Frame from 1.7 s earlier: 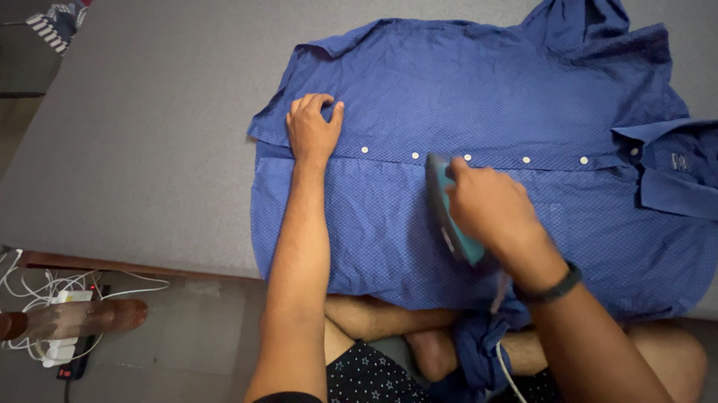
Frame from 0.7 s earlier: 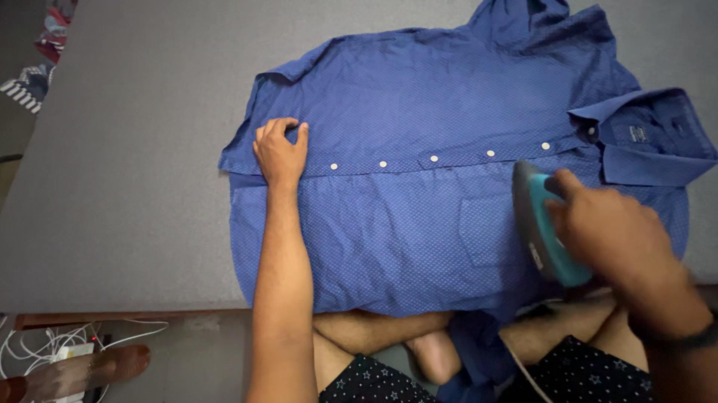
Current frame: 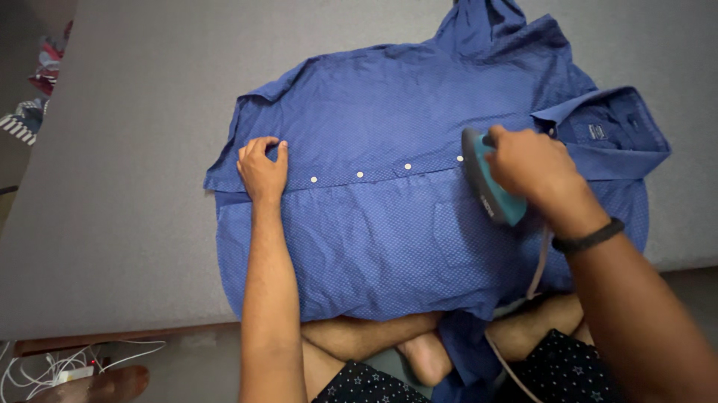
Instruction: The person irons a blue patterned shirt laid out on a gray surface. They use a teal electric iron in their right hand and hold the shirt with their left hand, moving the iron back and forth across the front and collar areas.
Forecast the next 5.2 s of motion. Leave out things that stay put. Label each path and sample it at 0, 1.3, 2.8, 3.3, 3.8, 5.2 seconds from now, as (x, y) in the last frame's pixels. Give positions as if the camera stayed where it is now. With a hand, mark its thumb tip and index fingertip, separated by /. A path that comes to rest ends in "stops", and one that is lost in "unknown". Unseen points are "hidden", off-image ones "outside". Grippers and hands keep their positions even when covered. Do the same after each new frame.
teal electric iron: (491, 179) (489, 182) (384, 147) (372, 138) (362, 135) (273, 101)
left hand: (284, 144)/(275, 142) (277, 145)/(268, 144) (271, 181)/(240, 172) (272, 183)/(241, 172) (272, 181)/(241, 170) (274, 180)/(261, 171)
right hand: (490, 155)/(495, 141) (477, 164)/(496, 132) (373, 139)/(364, 120) (354, 139)/(374, 112) (345, 135)/(362, 108) (258, 103)/(269, 77)

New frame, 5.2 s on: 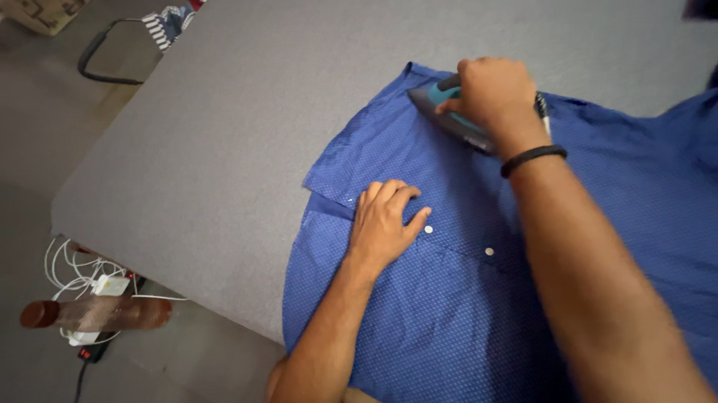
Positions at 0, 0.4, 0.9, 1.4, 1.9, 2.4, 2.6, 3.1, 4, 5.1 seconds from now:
teal electric iron: (458, 114) (453, 108) (454, 120) (427, 169) (499, 145) (613, 140) (631, 159) outside (689, 268) (660, 255)
left hand: (427, 212)/(415, 193) (419, 203)/(389, 177) (418, 201)/(378, 172) (415, 197)/(363, 164) (416, 196)/(370, 168) (418, 194)/(372, 166) (419, 194)/(374, 165) (423, 193)/(378, 165) (434, 190)/(428, 166) (451, 102)/(419, 77)
right hand: (441, 111)/(469, 85) (435, 107)/(460, 79) (430, 127)/(453, 86) (404, 175)/(431, 146) (474, 140)/(485, 120) (586, 122)/(639, 112) (610, 144)/(664, 129) (701, 188)/outside (662, 270)/(714, 242) (635, 255)/(702, 234)

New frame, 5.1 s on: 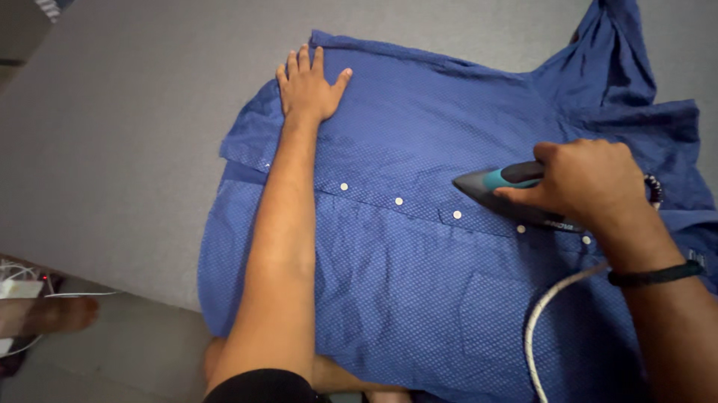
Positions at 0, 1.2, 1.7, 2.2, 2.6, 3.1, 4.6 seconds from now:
teal electric iron: (518, 195) (516, 96) (507, 94) (495, 113) (446, 164) (445, 151) (453, 162)
left hand: (348, 72)/(315, 47) (345, 73)/(321, 53) (343, 76)/(318, 54) (344, 75)/(319, 51) (340, 64)/(327, 48) (352, 161)/(325, 127) (342, 157)/(304, 129)
right hand: (500, 198)/(546, 174) (500, 80)/(527, 70) (486, 86)/(515, 74) (472, 111)/(493, 90) (428, 172)/(463, 148) (422, 152)/(447, 135) (430, 158)/(449, 135)

